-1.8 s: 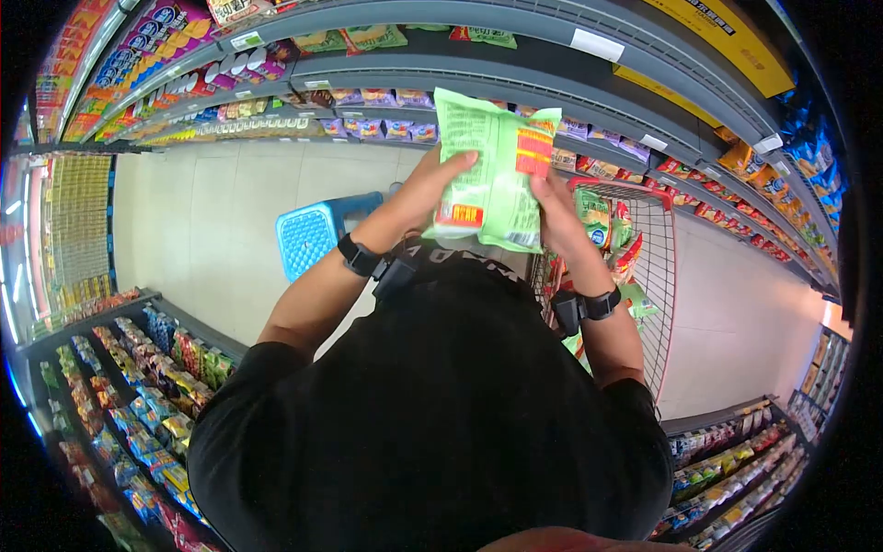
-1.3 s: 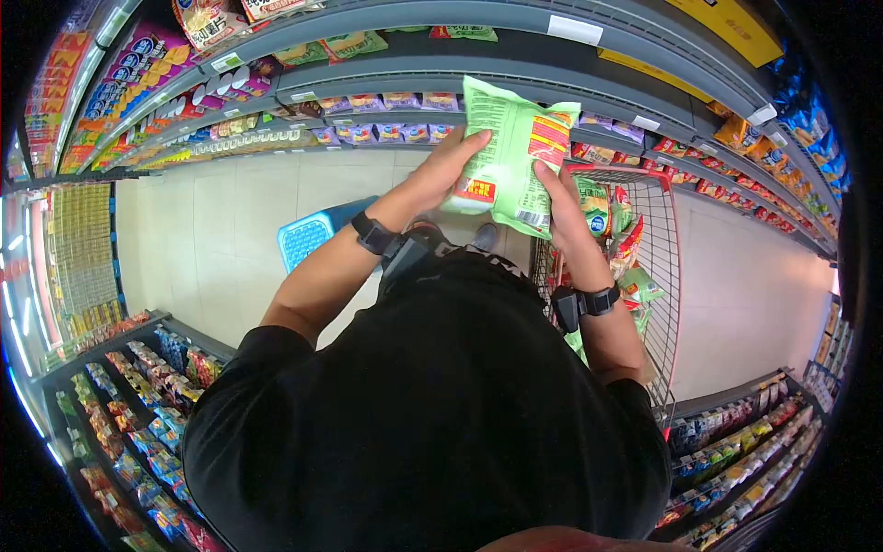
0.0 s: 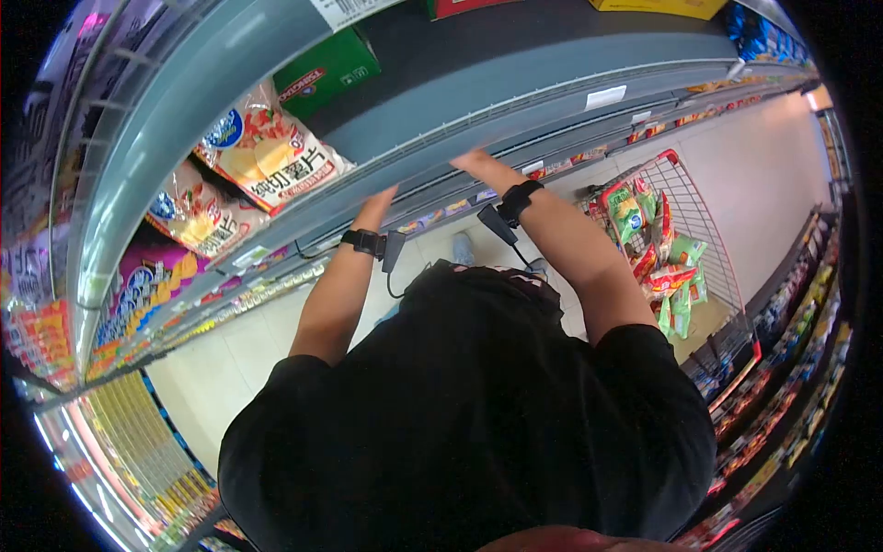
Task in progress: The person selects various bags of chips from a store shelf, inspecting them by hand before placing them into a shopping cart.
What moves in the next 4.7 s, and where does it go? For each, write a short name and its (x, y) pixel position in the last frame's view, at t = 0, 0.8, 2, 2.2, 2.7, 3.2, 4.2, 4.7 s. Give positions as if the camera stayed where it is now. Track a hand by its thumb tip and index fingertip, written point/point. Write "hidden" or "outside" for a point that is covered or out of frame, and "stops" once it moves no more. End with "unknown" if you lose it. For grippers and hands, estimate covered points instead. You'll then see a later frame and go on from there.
white and red chip bag: (662, 224) (662, 224) (665, 217) (665, 220) (467, 361) (433, 415) (412, 413) (439, 414)
left hand: (395, 163)/(386, 149) (397, 162)/(385, 155) (527, 306)/(528, 288) (513, 326)/(515, 311) (431, 376)/(456, 345) (426, 427)/(398, 398) (413, 422)/(393, 385) (428, 424)/(411, 389)
right hand: (432, 139)/(434, 122) (541, 177)/(534, 176) (671, 220)/(664, 218) (669, 229)/(659, 223) (506, 396)/(501, 387) (471, 412)/(461, 373) (463, 428)/(449, 391) (460, 415)/(455, 374)

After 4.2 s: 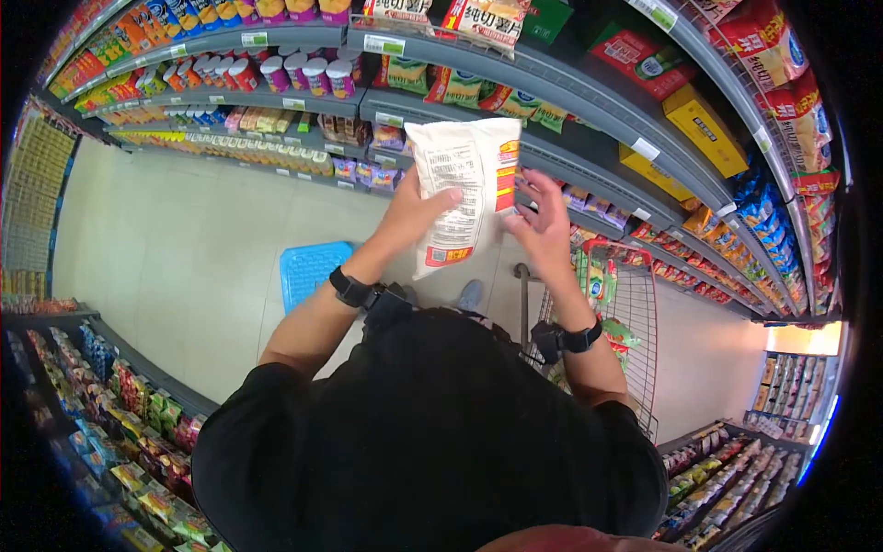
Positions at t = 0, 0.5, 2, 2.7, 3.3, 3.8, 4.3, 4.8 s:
white and red chip bag: (461, 190) (482, 208) (522, 175) (605, 197) (602, 71) (577, 33) (568, 36) (564, 45)
left hand: (460, 195)/(453, 166) (473, 205)/(467, 178) (522, 190)/(505, 158) (606, 197)/(594, 177) (588, 69)/(568, 42) (551, 24)/(546, 0) (559, 50)/(553, 13) (563, 103)/(573, 100)
right hand: (505, 225)/(517, 180) (503, 217)/(505, 195) (553, 215)/(561, 176) (619, 205)/(611, 189) (613, 92)/(615, 77) (594, 32)/(597, 30) (587, 47)/(588, 48) (622, 193)/(631, 186)

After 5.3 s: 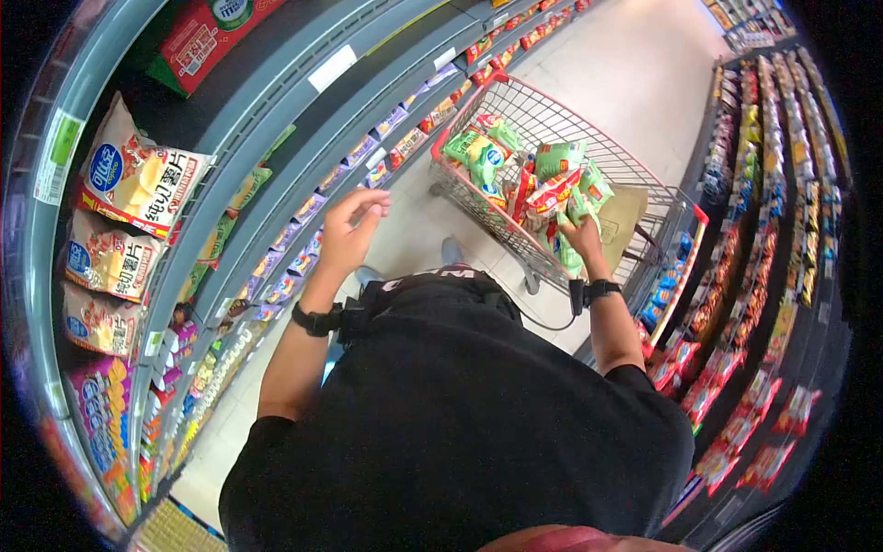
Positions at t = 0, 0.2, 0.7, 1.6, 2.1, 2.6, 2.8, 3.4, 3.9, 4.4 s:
green chip bag: (568, 251) (562, 235) (565, 246) (315, 417) (305, 417) (281, 386) (312, 360) (413, 232) (431, 181) (338, 176)
left hand: (379, 209)/(387, 195) (428, 213)/(432, 202) (433, 245)/(436, 234) (322, 398)/(298, 368) (298, 404)/(281, 377) (316, 376)/(274, 356) (329, 364)/(296, 331) (400, 234)/(380, 213) (404, 171)/(400, 166) (348, 176)/(324, 177)
right hand: (558, 226)/(576, 218) (555, 244)/(575, 226) (572, 244)/(570, 225) (316, 381)/(300, 352) (307, 395)/(302, 366) (329, 378)/(306, 339) (355, 337)/(336, 295) (435, 213)/(415, 205) (443, 158)/(424, 163) (377, 181)/(365, 151)

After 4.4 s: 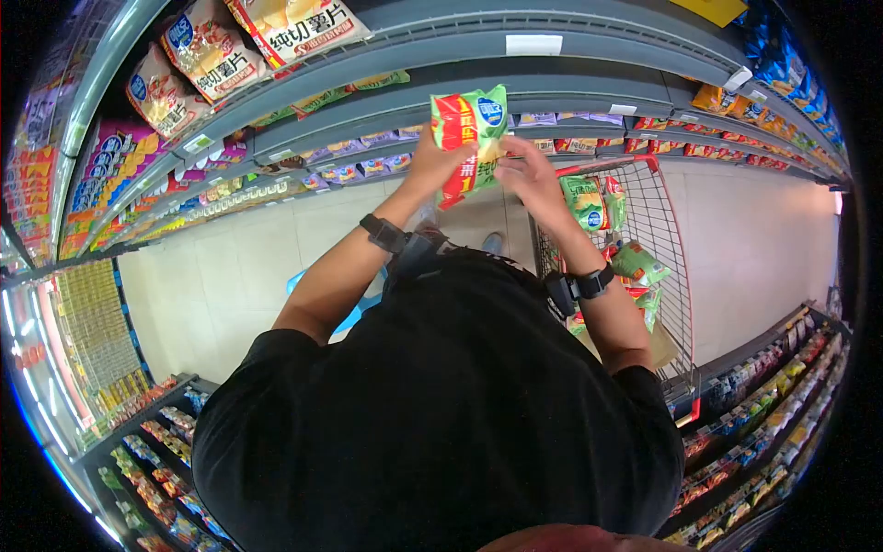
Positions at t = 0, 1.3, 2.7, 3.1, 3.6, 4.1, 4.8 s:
green chip bag: (469, 138) hidden hidden hidden (429, 73) stops
white and red chip bag: (636, 291) (636, 291) (596, 288) (606, 271) (306, 335) (244, 357) (266, 333)
left hand: (477, 144)/(455, 126) (397, 88)/(399, 75) unknown
right hand: (497, 169)/(508, 135) (553, 188)/(551, 188) (599, 263)/(600, 261) (624, 280)/(627, 279) (330, 326)/(333, 321) (262, 354)/(260, 307) (285, 326)/(292, 294)

